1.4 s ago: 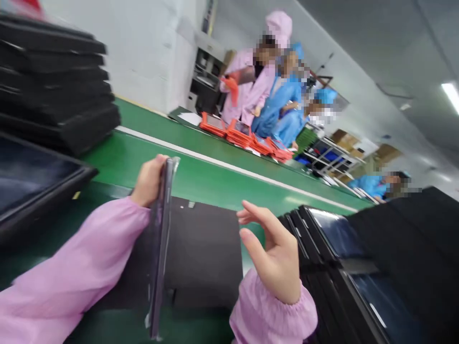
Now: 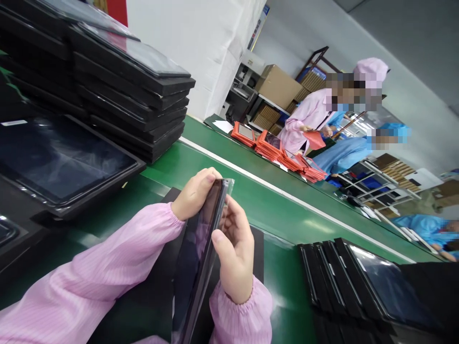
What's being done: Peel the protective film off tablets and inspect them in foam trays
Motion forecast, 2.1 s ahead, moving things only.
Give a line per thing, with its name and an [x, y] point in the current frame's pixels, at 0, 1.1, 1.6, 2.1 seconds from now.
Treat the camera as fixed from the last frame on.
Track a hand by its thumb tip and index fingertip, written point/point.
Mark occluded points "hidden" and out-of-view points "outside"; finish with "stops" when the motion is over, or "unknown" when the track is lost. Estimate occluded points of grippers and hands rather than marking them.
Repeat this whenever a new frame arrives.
dark tablet with grey edges: [199, 258] [213, 284] [214, 277] [228, 255]
left hand: [214, 172]/[217, 188] [230, 209]/[235, 216] [223, 197]/[228, 192] [232, 175]/[223, 202]
right hand: [209, 229]/[221, 194] [241, 258]/[239, 217] [243, 252]/[247, 218] [296, 334]/[263, 262]

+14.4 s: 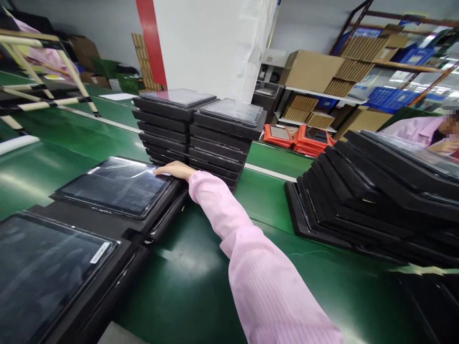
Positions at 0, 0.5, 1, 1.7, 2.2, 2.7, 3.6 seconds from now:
black foam tray with two tablets: [90, 220] [77, 236] [243, 310] [218, 285] [218, 279] [218, 273] [218, 273]
clear protective film with white label: [39, 277] [32, 264] [187, 292] [185, 271] [188, 272] [164, 262] [190, 274]
clear protective film with white label: [118, 185] [134, 201] [286, 321] [251, 287] [249, 283] [242, 251] [242, 251]
right hand: [153, 174]/[161, 179] [179, 203]/[187, 182] outside/[339, 335] [281, 310]/[303, 293] [278, 296]/[291, 278] [232, 245]/[226, 236] [212, 213]/[211, 216]

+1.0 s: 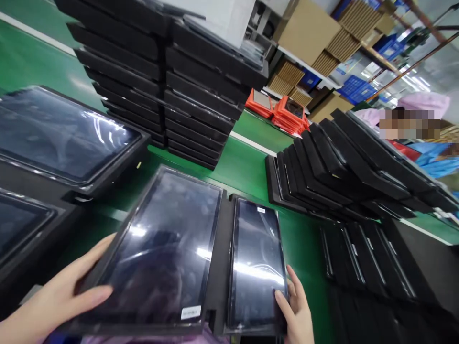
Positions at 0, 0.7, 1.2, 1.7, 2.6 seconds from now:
black foam tray with two tablets: [221, 258] [199, 242] [199, 237] [200, 233] [200, 233]
clear protective film with white label: [166, 248] [163, 231] [166, 231] [138, 223] [169, 234]
clear protective film with white label: [257, 263] [231, 242] [230, 239] [225, 214] [225, 214]
left hand: [122, 269]/[130, 236] [103, 278]/[108, 238] [94, 278]/[109, 277] [78, 262]/[76, 271] [104, 274]/[110, 259]
right hand: [276, 286]/[286, 265] [251, 255]/[267, 242] [251, 246]/[261, 233] [215, 209]/[208, 200] [195, 177]/[193, 181]

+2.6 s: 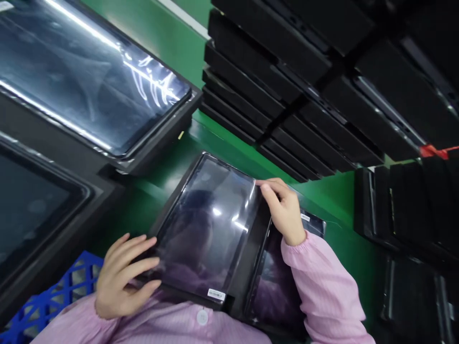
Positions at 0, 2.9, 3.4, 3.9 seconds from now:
black foam tray with two tablets: [252, 250] [252, 223] [254, 219] [254, 219]
clear protective film with white label: [207, 227] [210, 205] [159, 208] [201, 204]
left hand: [151, 269]/[157, 257] [141, 257]/[144, 226] unknown
right hand: [261, 183]/[252, 184] [248, 161]/[246, 159] [237, 144]/[229, 135] [311, 172]/[308, 162]

